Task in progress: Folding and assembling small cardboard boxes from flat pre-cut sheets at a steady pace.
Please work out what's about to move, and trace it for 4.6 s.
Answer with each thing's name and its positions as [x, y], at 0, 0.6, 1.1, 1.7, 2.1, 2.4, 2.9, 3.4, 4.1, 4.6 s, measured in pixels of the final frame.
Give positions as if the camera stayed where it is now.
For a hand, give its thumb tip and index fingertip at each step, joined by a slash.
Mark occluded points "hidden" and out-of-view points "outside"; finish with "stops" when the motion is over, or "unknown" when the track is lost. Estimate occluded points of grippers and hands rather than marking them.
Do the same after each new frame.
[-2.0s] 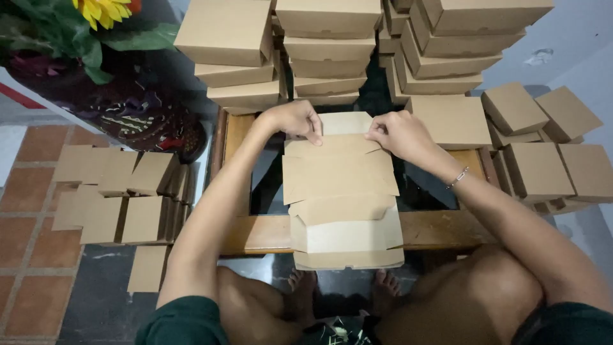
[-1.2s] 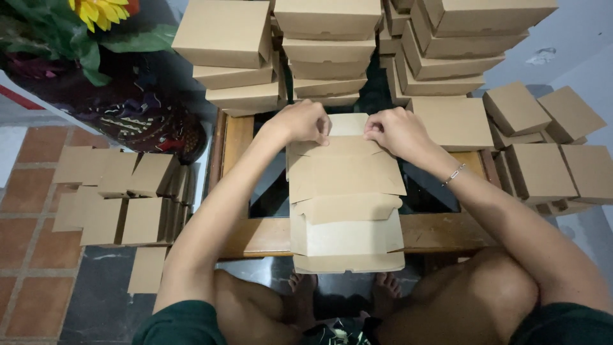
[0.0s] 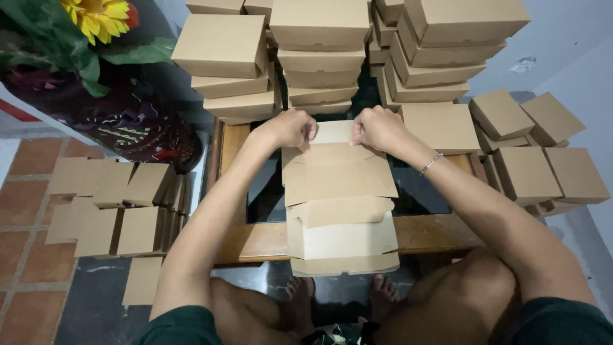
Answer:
right hand: [357, 140]/[360, 142] [328, 151]/[341, 144] [313, 146]/[329, 140] [313, 140]/[327, 136] [314, 139]/[329, 134] [315, 145]/[334, 135] [323, 148]/[345, 138] [337, 146]/[357, 139] [365, 138]/[379, 125] [366, 140]/[374, 141]

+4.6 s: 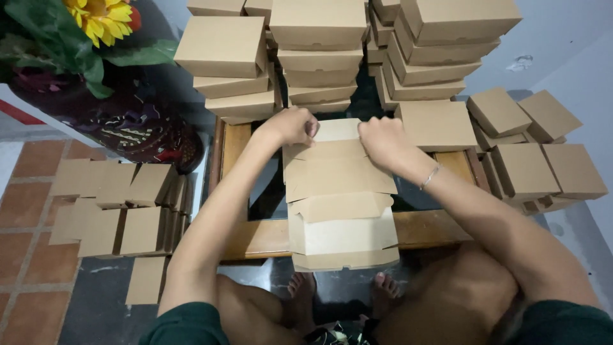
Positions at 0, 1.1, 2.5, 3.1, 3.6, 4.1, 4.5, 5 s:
flat pre-cut cardboard box sheet: [339, 176] [339, 178] [336, 180] [336, 180] [336, 177] [342, 155] [359, 142] [375, 146]
left hand: [312, 148]/[312, 140] [353, 142]/[337, 132] [297, 136]/[295, 129] [335, 161]/[335, 146] [337, 152]/[341, 142] [330, 112]/[341, 108] [333, 96]/[346, 86] [326, 109]/[342, 98]
right hand: [365, 140]/[374, 140] [367, 158]/[372, 162] [360, 158]/[366, 158] [356, 162]/[360, 154] [370, 148]/[358, 145] [402, 113]/[386, 107] [379, 129]/[373, 125] [375, 133]/[374, 129]

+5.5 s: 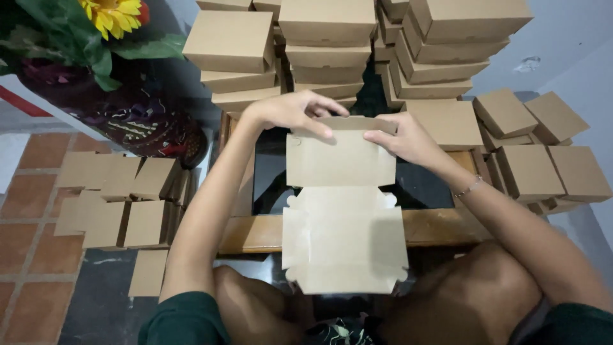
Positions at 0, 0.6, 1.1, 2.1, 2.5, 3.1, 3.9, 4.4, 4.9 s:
left hand: [330, 136]/[346, 116] [306, 138]/[318, 129] [298, 132]/[304, 136] [316, 133]/[319, 138] [347, 157]/[339, 146] [383, 187]/[373, 153] [381, 188]/[375, 154] [378, 196]/[374, 165] [376, 195]/[364, 176]
right hand: [366, 134]/[375, 142] [366, 135]/[371, 136] [369, 132]/[370, 132] [370, 139]/[373, 141] [372, 149]/[375, 144] [368, 141]/[360, 145] [366, 141]/[349, 137] [344, 139]/[320, 141] [326, 143]/[306, 140]

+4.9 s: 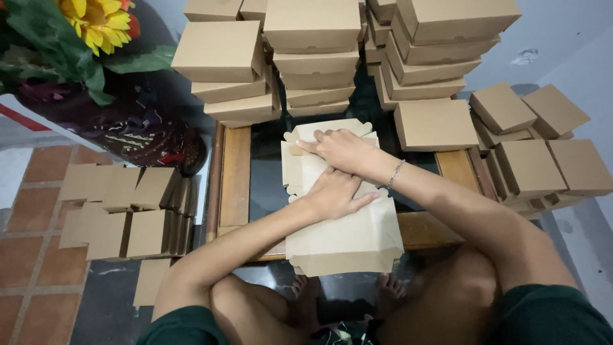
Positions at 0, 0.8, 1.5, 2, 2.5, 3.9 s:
flat pre-cut cardboard box sheet: [341, 201] [338, 199] [336, 197] [337, 196] [335, 193] [344, 164]
left hand: [373, 196]/[361, 177] [372, 192]/[364, 161] [366, 189]/[360, 152] [349, 178]/[342, 145] [332, 158]/[325, 135] [259, 106]/[272, 114]
right hand: [321, 147]/[300, 145] [351, 145]/[342, 146] [366, 141]/[367, 141] [366, 142]/[367, 140] [374, 145]/[378, 147] [428, 169]/[417, 175]

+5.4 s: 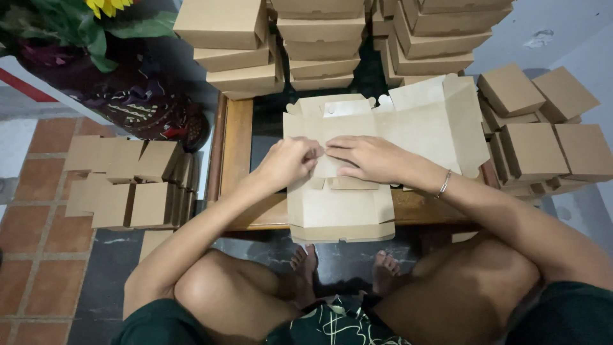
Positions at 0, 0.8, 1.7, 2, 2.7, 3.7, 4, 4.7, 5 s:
left hand: [312, 163]/[315, 159] [316, 189]/[314, 179] [318, 171]/[315, 172] [316, 167]/[315, 163] [312, 165]/[314, 159] [313, 154]/[312, 151] [318, 154]/[317, 129] [315, 148]/[327, 147] [308, 146]/[321, 144]
right hand: [340, 172]/[329, 152] [332, 175]/[330, 175] [327, 176]/[331, 174] [328, 177]/[334, 174] [322, 176]/[330, 173] [330, 179]/[346, 166] [339, 180]/[350, 168] [356, 192]/[348, 163] [358, 186]/[355, 161]

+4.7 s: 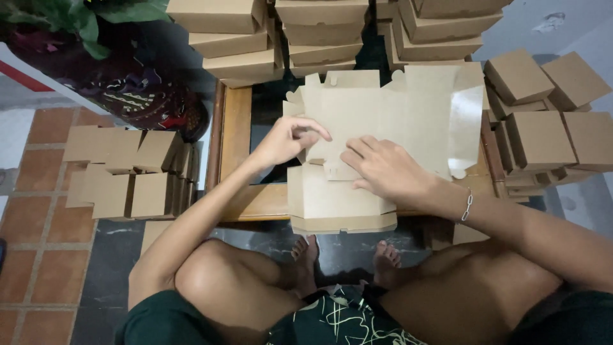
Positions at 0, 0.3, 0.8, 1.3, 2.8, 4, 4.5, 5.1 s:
flat pre-cut cardboard box sheet: [391, 125] [383, 122] [394, 122] [375, 121] [376, 128] stops
left hand: [314, 139]/[327, 138] [307, 137]/[320, 135] [311, 143]/[320, 136] [300, 141]/[312, 135] [316, 157]/[317, 157] [316, 156]/[313, 159] [316, 142]/[312, 157] [316, 152]/[311, 155]
right hand: [357, 185]/[349, 155] [359, 178]/[355, 152] [361, 156]/[367, 161] [353, 165]/[353, 165] [354, 169]/[361, 153] [335, 166]/[344, 160] [322, 163]/[325, 156] [323, 167]/[337, 156]

